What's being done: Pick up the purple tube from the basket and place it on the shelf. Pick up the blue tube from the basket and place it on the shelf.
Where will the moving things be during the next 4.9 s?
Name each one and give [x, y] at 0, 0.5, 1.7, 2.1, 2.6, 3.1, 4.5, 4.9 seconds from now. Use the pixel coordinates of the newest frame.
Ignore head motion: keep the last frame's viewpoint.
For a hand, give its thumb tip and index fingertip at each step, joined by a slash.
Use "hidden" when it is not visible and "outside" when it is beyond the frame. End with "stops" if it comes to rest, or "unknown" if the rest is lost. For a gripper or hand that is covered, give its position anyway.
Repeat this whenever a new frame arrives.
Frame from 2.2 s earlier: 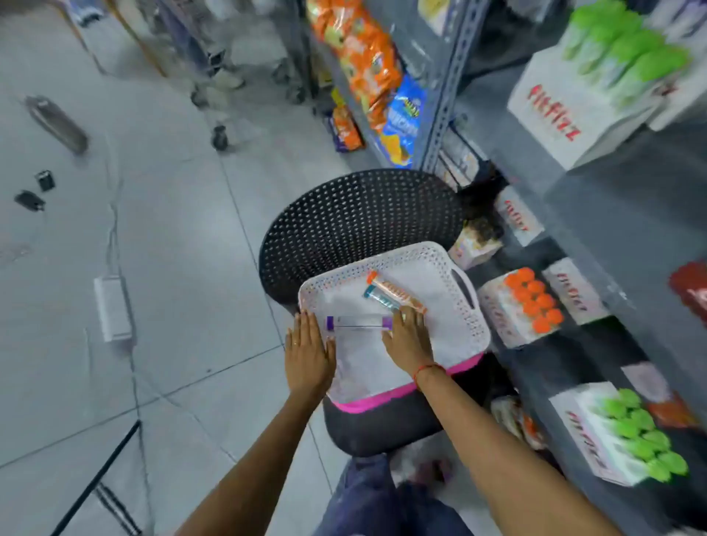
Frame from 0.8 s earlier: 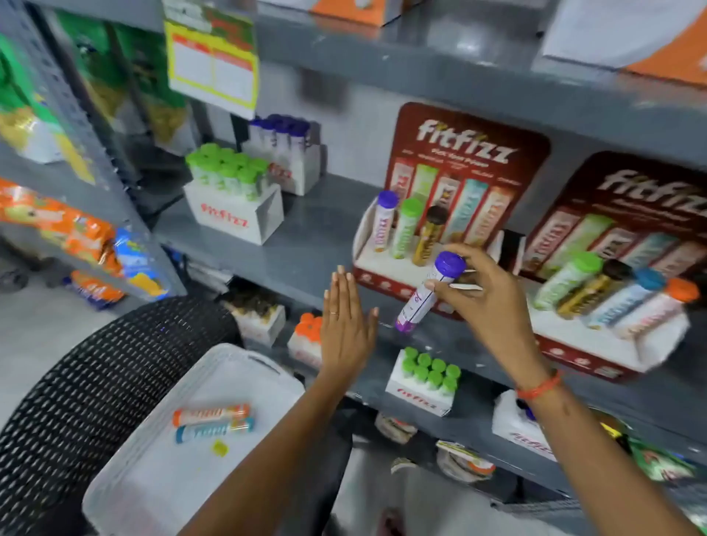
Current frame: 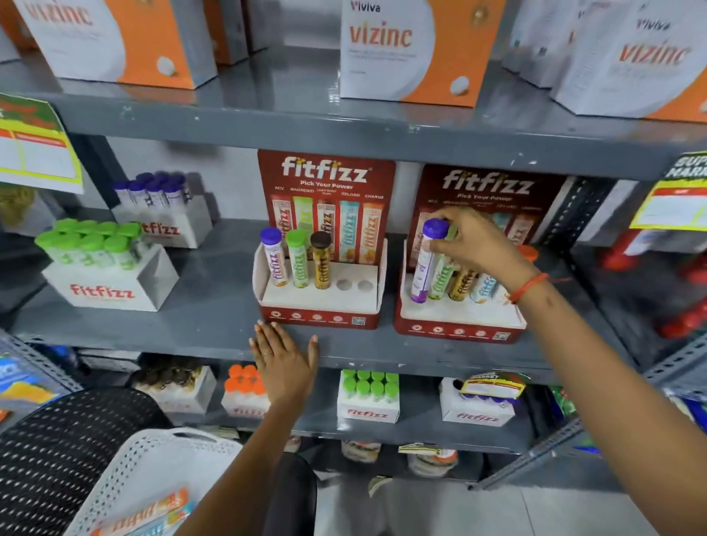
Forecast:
purple-capped fitfizz tube: [426, 261] [429, 264] [412, 274] stops
blue fitfizz tube: [164, 523] [164, 523] [164, 523] [164, 523] [158, 532] outside [363, 256] [361, 253]
orange fitfizz tube: [141, 515] [141, 515] [141, 515] [141, 515] [141, 515] [141, 515] [141, 515] [386, 310]
left hand: [314, 338]/[272, 325] [314, 337]/[272, 323] [310, 340]/[267, 327] [196, 444]/[155, 448] outside outside [287, 326]/[246, 313] [288, 326]/[248, 311]
right hand: [428, 247]/[429, 228] [429, 241]/[433, 231] [393, 259]/[407, 230] [202, 416]/[200, 411] outside outside [366, 237]/[367, 224] [371, 237]/[371, 226]

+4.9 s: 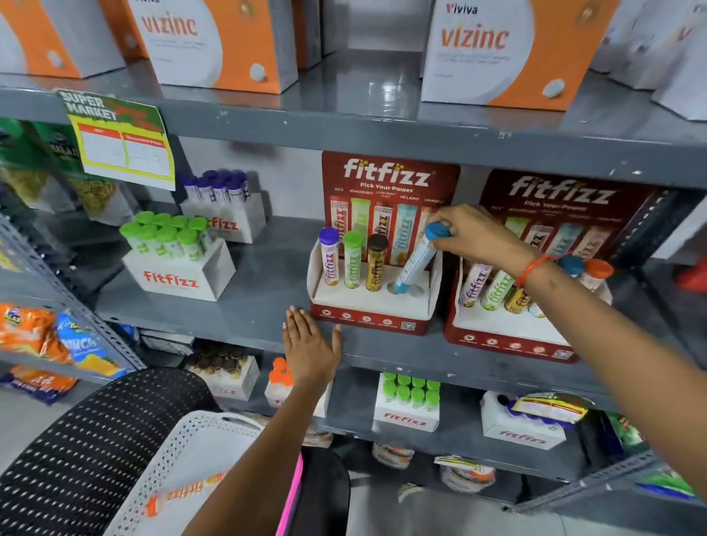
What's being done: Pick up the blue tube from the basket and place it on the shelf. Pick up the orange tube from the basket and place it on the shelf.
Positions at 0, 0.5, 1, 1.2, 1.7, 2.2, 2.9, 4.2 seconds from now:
blue fitfizz tube: [419, 257] [425, 252] [413, 259] [402, 258] [396, 262] stops
orange fitfizz tube: [433, 316] [188, 493] [188, 493] [188, 493] [188, 493] [188, 493] hidden [418, 254]
left hand: [338, 326]/[300, 308] [337, 326]/[300, 307] [336, 325]/[300, 307] [336, 326]/[300, 308] [333, 330]/[297, 312] [316, 341]/[282, 331] outside [339, 319]/[304, 308]
right hand: [432, 242]/[432, 231] [420, 231]/[420, 228] [417, 250]/[412, 230] [412, 248]/[403, 226] [402, 251]/[395, 226] [334, 292]/[332, 269] [153, 531]/[149, 504] [415, 241]/[413, 214]

